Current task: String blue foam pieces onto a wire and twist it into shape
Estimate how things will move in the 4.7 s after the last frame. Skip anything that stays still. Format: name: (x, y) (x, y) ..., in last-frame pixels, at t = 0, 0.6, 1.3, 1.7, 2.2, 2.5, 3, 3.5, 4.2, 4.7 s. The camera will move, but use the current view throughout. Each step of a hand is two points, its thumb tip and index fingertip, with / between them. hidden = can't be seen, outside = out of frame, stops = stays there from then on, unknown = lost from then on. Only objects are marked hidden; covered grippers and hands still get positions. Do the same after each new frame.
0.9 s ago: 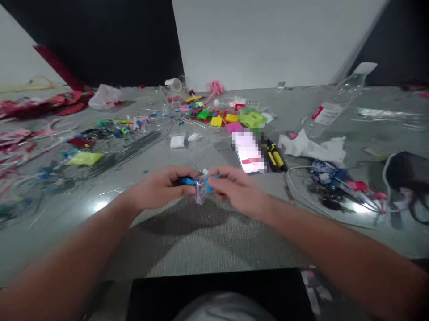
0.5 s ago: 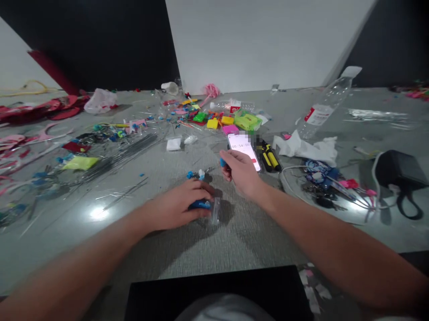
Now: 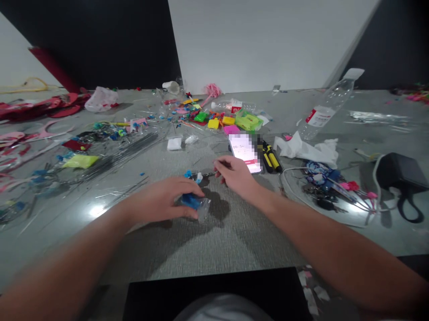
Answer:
blue foam clay in clear plastic bag: (193, 202) (189, 193) (179, 192) (171, 191) stops
small blue foam piece: hidden hidden (214, 177) (220, 183) (229, 188) (231, 190) (231, 191) (231, 191) (224, 189) (232, 188)
left hand: (198, 214)/(204, 198) (188, 194)/(185, 188) (188, 197)/(184, 190) (215, 183)/(217, 186) (231, 189)/(232, 198) (230, 189)/(228, 203) (234, 197)/(226, 212) (234, 192)/(228, 204) (229, 193)/(218, 199) (228, 189)/(229, 197)
right hand: (215, 162)/(213, 166) (208, 177)/(207, 175) (206, 165)/(209, 172) (225, 185)/(220, 181) (229, 192)/(228, 187) (230, 192)/(226, 191) (224, 208)/(231, 198) (230, 195)/(233, 195) (230, 198)/(229, 188) (231, 192)/(229, 188)

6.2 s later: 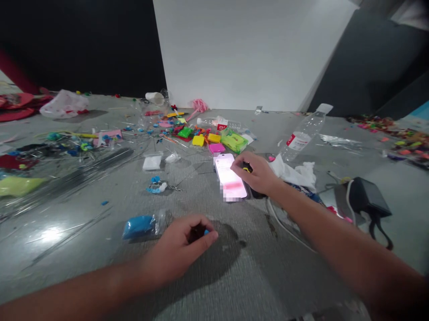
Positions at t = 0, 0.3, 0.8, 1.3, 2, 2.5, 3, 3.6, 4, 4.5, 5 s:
small blue foam piece: (206, 232) (207, 231) (208, 229) (210, 227) (192, 224) (201, 225) (209, 226) (205, 213) (208, 215) (207, 211) (205, 208)
left hand: (218, 232)/(213, 239) (213, 226)/(215, 230) (214, 225)/(213, 226) (215, 227)/(212, 227) (192, 206)/(204, 211) (199, 225)/(211, 207) (216, 227)/(215, 221) (206, 212)/(206, 211) (211, 218)/(209, 217) (212, 220)/(208, 221) (205, 205)/(205, 205)
right hand: (233, 168)/(235, 168) (243, 169)/(243, 168) (254, 193)/(251, 192) (249, 183)/(239, 171) (204, 252)/(206, 236) (203, 237)/(197, 232) (214, 227)/(210, 229) (213, 222)/(206, 217) (215, 222)/(210, 222) (222, 217)/(223, 224) (215, 211)/(213, 208)

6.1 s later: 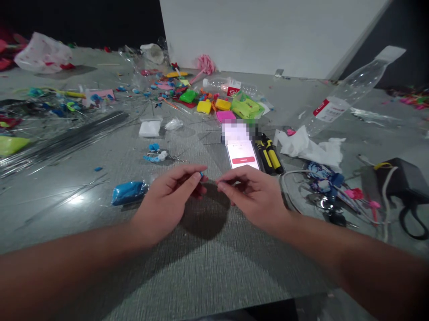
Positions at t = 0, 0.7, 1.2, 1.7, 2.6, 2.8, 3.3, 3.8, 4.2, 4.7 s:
left hand: (202, 174)/(205, 167) (204, 175)/(201, 185) (214, 185)/(209, 185) (217, 189)/(216, 186) (211, 183)/(209, 178) (210, 182)/(207, 178) (209, 179)/(205, 184) (210, 180)/(207, 189) (211, 181)/(207, 191) (210, 177)/(205, 187)
right hand: (220, 186)/(221, 181) (216, 192)/(214, 194) (214, 195)/(215, 189) (213, 204)/(210, 206) (212, 216)/(210, 216) (218, 200)/(210, 203) (211, 223)/(213, 218) (208, 252)/(207, 221) (206, 243)/(204, 218) (212, 266)/(222, 233)

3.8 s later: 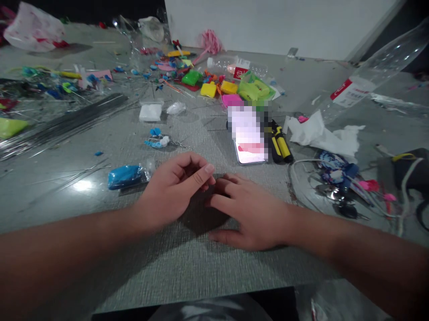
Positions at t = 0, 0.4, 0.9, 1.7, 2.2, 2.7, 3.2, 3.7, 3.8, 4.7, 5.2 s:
small blue foam piece: hidden hidden hidden hidden hidden (205, 165) (206, 165) (204, 163) (202, 161) (198, 157) (202, 158)
smartphone with lit screen: (247, 136) (247, 136) (247, 136) (247, 136) (247, 136) (247, 136) (247, 136) (247, 136) (247, 136) (250, 128) (253, 123)
left hand: (215, 166)/(211, 176) (215, 167)/(211, 177) (215, 163)/(210, 174) (212, 160)/(208, 172) (210, 161)/(210, 157) (212, 168)/(211, 165) (214, 168)/(212, 165) (212, 167)/(210, 164) (210, 164)/(209, 162) (206, 166)/(204, 155) (206, 171)/(207, 156)
right hand: (211, 239)/(210, 209) (209, 230)/(208, 206) (215, 252)/(226, 221) (220, 199)/(214, 196) (223, 178)/(219, 181) (226, 191)/(219, 187) (222, 177)/(221, 176) (220, 177)/(221, 176) (224, 186)/(220, 181) (228, 162)/(242, 171) (243, 136)/(259, 151)

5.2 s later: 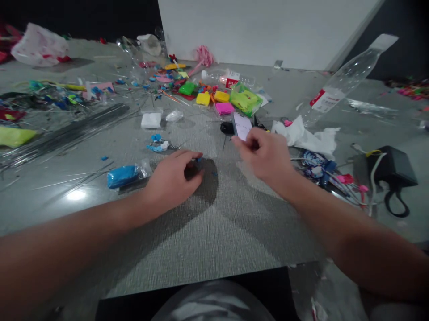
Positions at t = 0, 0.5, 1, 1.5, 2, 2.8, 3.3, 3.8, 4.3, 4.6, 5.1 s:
small blue foam piece: (200, 160) (200, 159) (210, 140) hidden hidden hidden (197, 167) (206, 176) (208, 176) (209, 178) (210, 174)
smartphone with lit screen: (243, 128) (246, 129) (245, 130) (244, 132) (244, 132) (245, 137) stops
left hand: (203, 171)/(204, 158) (205, 169)/(205, 158) (219, 139)/(215, 140) (239, 110)/(236, 111) (237, 114)/(234, 114) (203, 164)/(200, 165) (203, 174)/(203, 168) (205, 182)/(205, 175) (208, 183)/(209, 177) (209, 185)/(210, 179) (209, 178)/(207, 177)
right hand: (235, 139)/(249, 151) (232, 144)/(257, 133) (237, 143)/(258, 126) (235, 149)/(257, 128) (230, 149)/(255, 128) (216, 168)/(220, 169) (214, 206)/(220, 179) (216, 184)/(213, 178) (216, 185)/(211, 182) (216, 184)/(214, 183) (221, 177)/(220, 179)

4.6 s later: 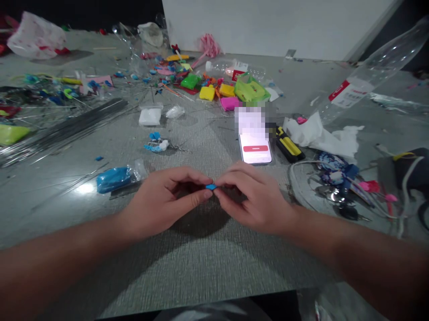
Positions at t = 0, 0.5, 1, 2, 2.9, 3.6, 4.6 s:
small blue foam piece: (210, 187) (213, 182) (208, 176) hidden hidden (201, 171) (201, 171)
tiny blue foam bit: hidden hidden (221, 177) hidden hidden hidden (218, 206)
left hand: (211, 193)/(213, 186) (211, 185)/(209, 183) (208, 176)/(211, 173) (205, 178)/(209, 172) (203, 174)/(208, 172) (223, 191)/(219, 199) (220, 205)/(220, 210)
right hand: (219, 192)/(217, 191) (225, 184)/(224, 186) (225, 182)/(220, 180) (230, 174)/(232, 182) (226, 173)/(219, 177) (217, 202)/(211, 198) (220, 211)/(229, 193)

